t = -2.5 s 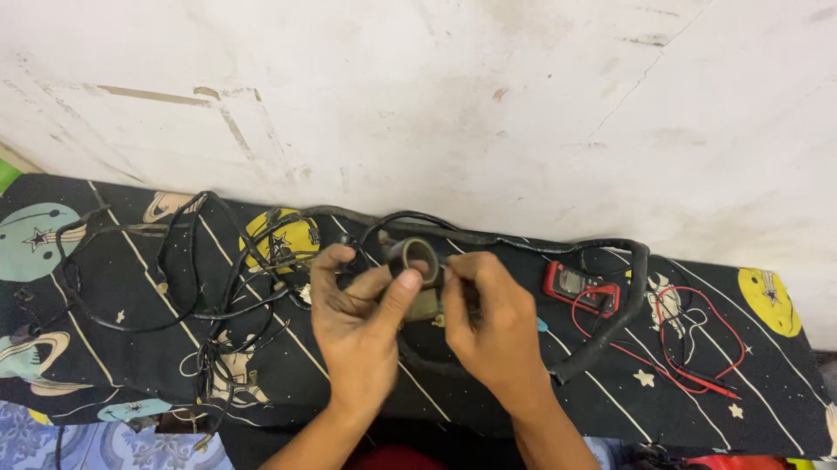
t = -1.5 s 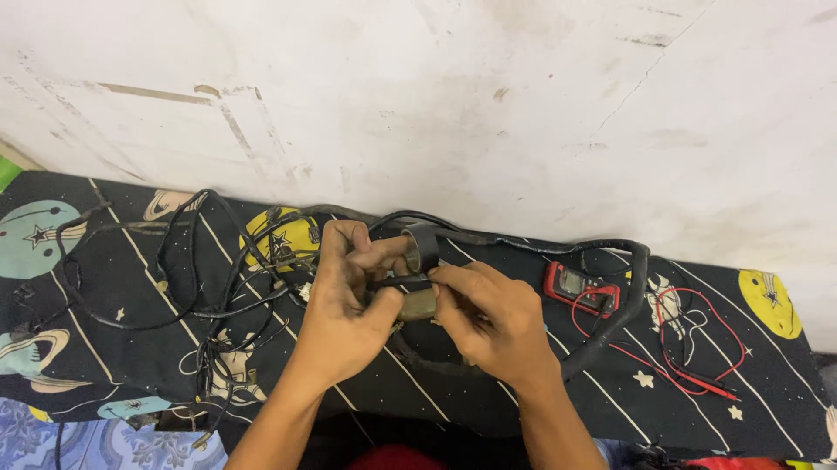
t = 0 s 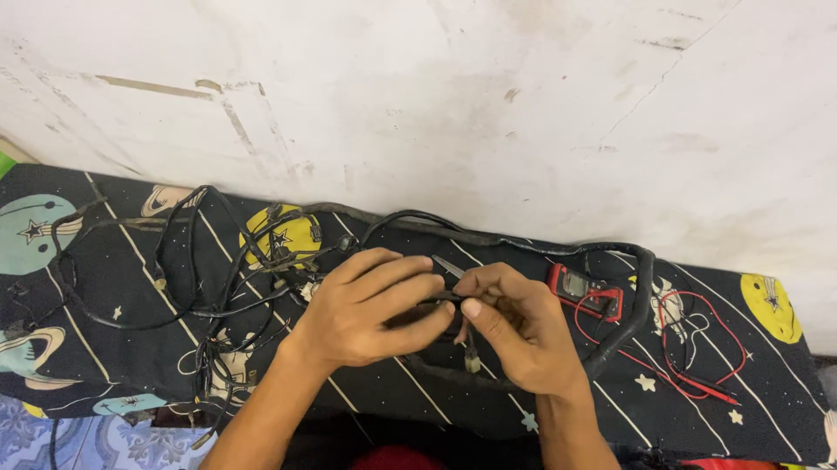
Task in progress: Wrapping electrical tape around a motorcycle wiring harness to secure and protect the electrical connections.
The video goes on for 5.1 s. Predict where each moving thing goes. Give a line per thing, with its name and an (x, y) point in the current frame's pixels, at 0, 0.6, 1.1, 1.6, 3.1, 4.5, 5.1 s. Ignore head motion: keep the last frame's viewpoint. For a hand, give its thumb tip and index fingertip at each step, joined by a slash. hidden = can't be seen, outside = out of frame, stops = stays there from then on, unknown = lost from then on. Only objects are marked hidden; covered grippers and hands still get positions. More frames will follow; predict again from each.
black electrical tape roll: hidden (432, 353) (406, 291) (407, 271) (390, 313) (413, 305) (430, 253)
black motorcycle wiring harness: (445, 296) (435, 313) (432, 314) (415, 309) (426, 293) (440, 275) (441, 283)
left hand: (443, 303)/(447, 315) (415, 305)/(406, 332) (408, 279)/(408, 273) (404, 273)/(396, 277) (435, 309)/(422, 266) (407, 315)/(392, 321) (405, 306)/(397, 245)
right hand: (468, 303)/(458, 294) (456, 323)/(449, 316) (450, 313)/(447, 303) (443, 310)/(436, 299) (458, 301)/(453, 295) (456, 292)/(458, 297) (455, 282)/(452, 279)

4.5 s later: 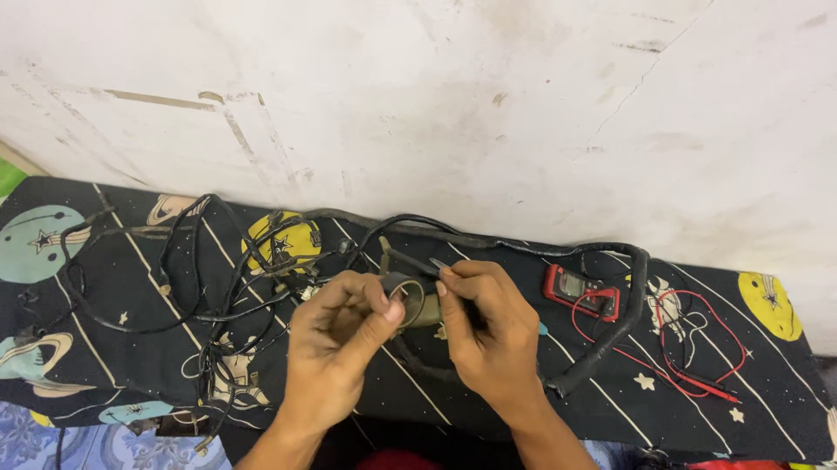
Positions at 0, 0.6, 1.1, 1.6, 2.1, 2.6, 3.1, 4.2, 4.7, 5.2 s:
black electrical tape roll: (403, 299) (417, 249) (415, 240) (415, 239) (416, 259) (409, 265) (409, 266) (411, 250) (428, 239) (422, 243)
left hand: (397, 309)/(383, 314) (395, 300)/(385, 241) (412, 293)/(393, 259) (409, 293)/(386, 259) (380, 324)/(396, 250) (414, 286)/(394, 252) (424, 287)/(374, 238) (389, 255)/(370, 255) (429, 267)/(402, 211) (424, 259)/(414, 231)
right hand: (445, 286)/(446, 291) (444, 277)/(441, 275) (446, 283)/(443, 276) (432, 284)/(436, 269) (435, 291)/(439, 277) (436, 292)/(430, 274) (449, 267)/(449, 258) (445, 267)/(439, 279) (450, 275)/(438, 278) (439, 290)/(438, 269)

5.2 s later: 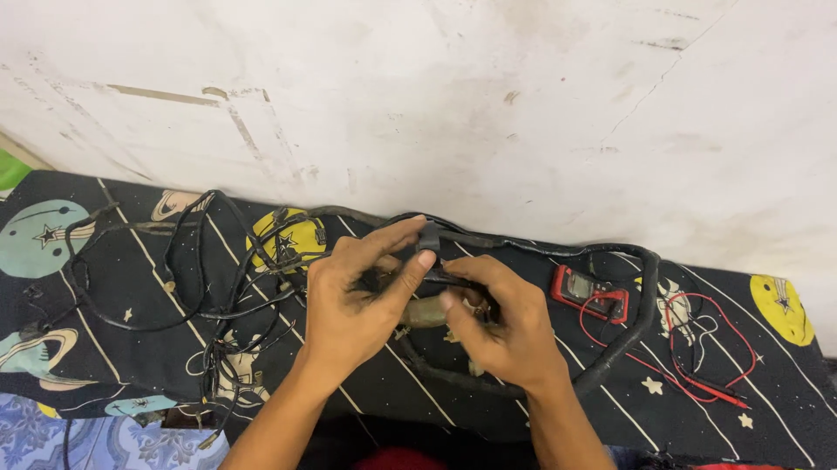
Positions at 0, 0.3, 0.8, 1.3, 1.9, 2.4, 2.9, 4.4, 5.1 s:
black electrical tape roll: (429, 243) (421, 253) (428, 266) (423, 263) (424, 272) (416, 267) (421, 235) (429, 271) (431, 274)
black motorcycle wiring harness: (442, 278) (423, 284) (440, 279) (435, 272) (442, 255) (453, 253) (449, 259) stops
left hand: (430, 260)/(421, 231) (413, 252)/(415, 236) (433, 360)/(426, 243) (429, 285)/(415, 240) (415, 275)/(376, 244) (397, 271)/(362, 264) (417, 240)/(386, 216) (435, 280)/(419, 227) (428, 277)/(402, 260)
right hand: (445, 291)/(445, 269) (441, 295)/(434, 272) (450, 289)/(451, 278) (452, 282)/(443, 261) (455, 267)/(457, 255) (462, 268)/(466, 261) (448, 270)/(441, 264) (476, 271)/(470, 261) (466, 262)/(455, 249)

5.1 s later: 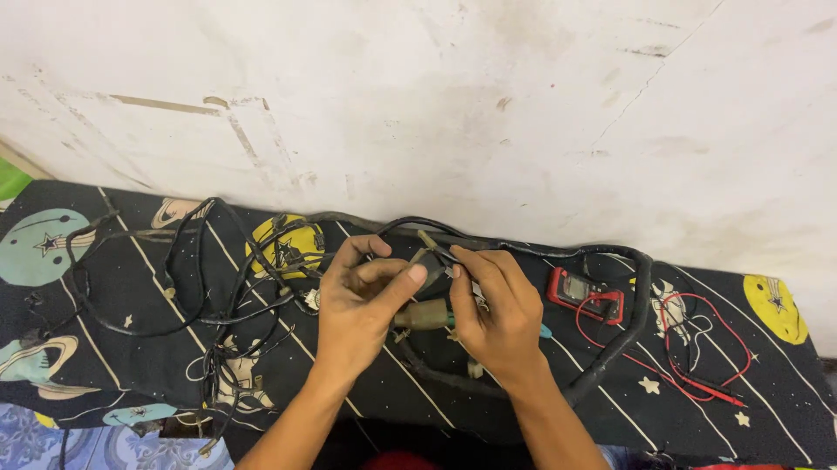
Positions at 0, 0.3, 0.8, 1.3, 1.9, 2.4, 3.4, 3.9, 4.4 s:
black electrical tape roll: (426, 270) (417, 272) (429, 249) (436, 239) (451, 242) (472, 254) (460, 250) (446, 254) (444, 263)
black motorcycle wiring harness: (447, 256) (437, 260) (444, 270) (436, 267) (454, 278) (452, 280) (451, 290) (445, 300) (446, 310)
blue-handled knife: (544, 332) (544, 332) (544, 332) (544, 332) (544, 332) (544, 332) (544, 332) (544, 332) (492, 299)
left hand: (423, 273)/(399, 257) (404, 278)/(369, 298) (431, 274)/(385, 269) (424, 240)/(390, 251) (442, 265)/(430, 251) (458, 280)/(434, 252) (453, 272)/(459, 264) (439, 259)/(441, 260) (441, 267)/(443, 267)
right hand: (460, 258)/(449, 244) (450, 272)/(445, 253) (452, 270)/(442, 262) (448, 272)/(439, 267) (465, 276)/(461, 267) (466, 276)/(487, 232) (472, 265)/(475, 226) (515, 281)/(518, 242) (513, 322)/(509, 304)

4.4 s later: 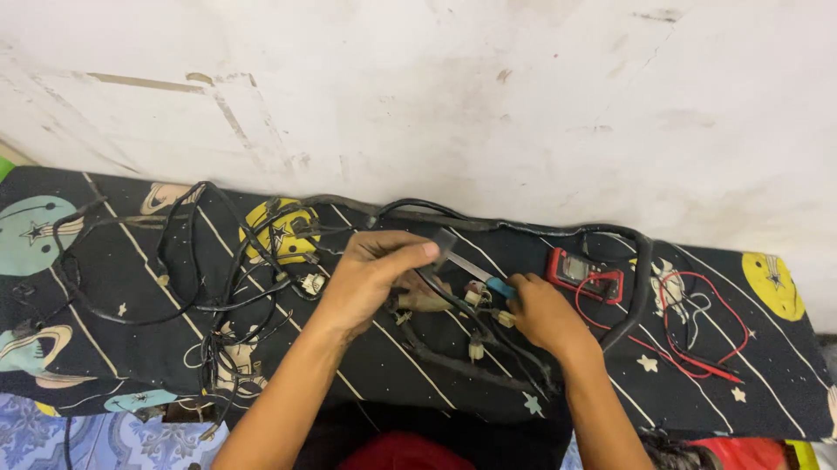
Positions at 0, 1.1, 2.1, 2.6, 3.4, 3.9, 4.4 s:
black electrical tape roll: (442, 244) (459, 236) (451, 232) (458, 233) (455, 227) (444, 202) (443, 225)
black motorcycle wiring harness: (445, 292) (467, 285) (466, 276) (469, 279) (467, 277) (455, 280) (454, 294)
blue-handled knife: (490, 281) (558, 309) (583, 312) (570, 306) (520, 293) (568, 273) (493, 271)
left hand: (438, 248)/(441, 249) (458, 237)/(464, 239) (447, 227)/(458, 228) (456, 224)/(451, 256) (447, 221)/(455, 241) (434, 206)/(445, 212) (431, 228)/(443, 229)
right hand: (512, 304)/(508, 285) (596, 354)/(591, 314) (623, 352)/(619, 319) (605, 345)/(604, 302) (545, 334)/(554, 291) (599, 312)/(617, 309) (513, 292)/(510, 269)

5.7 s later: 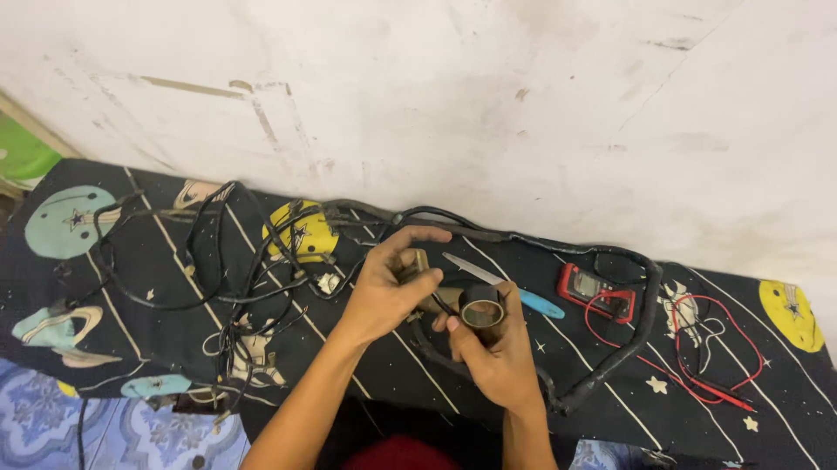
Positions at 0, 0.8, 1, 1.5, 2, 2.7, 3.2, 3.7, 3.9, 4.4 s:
black electrical tape roll: (481, 308) (520, 271) (513, 260) (563, 339) (548, 347) (563, 274) (566, 220) (595, 197) (605, 190) (573, 177)
black motorcycle wiring harness: (442, 303) (479, 269) (476, 259) (475, 267) (471, 262) (465, 244) (466, 234) (465, 217) (466, 215) (430, 210)
left hand: (440, 267)/(450, 243) (469, 260)/(477, 243) (458, 244)/(459, 233) (398, 188)/(403, 173) (351, 170)/(360, 161) (426, 209)/(427, 199) (429, 240)/(438, 240) (417, 263)/(430, 239) (414, 282)/(425, 224) (377, 243)/(391, 258)
right hand: (452, 317)/(472, 310) (478, 277)/(495, 267) (473, 269)/(492, 260) (520, 336)/(568, 330) (517, 333)/(554, 319) (527, 282)/(561, 261) (526, 219)/(563, 215) (554, 192)/(590, 192) (564, 186)/(603, 188) (535, 174)/(572, 173)

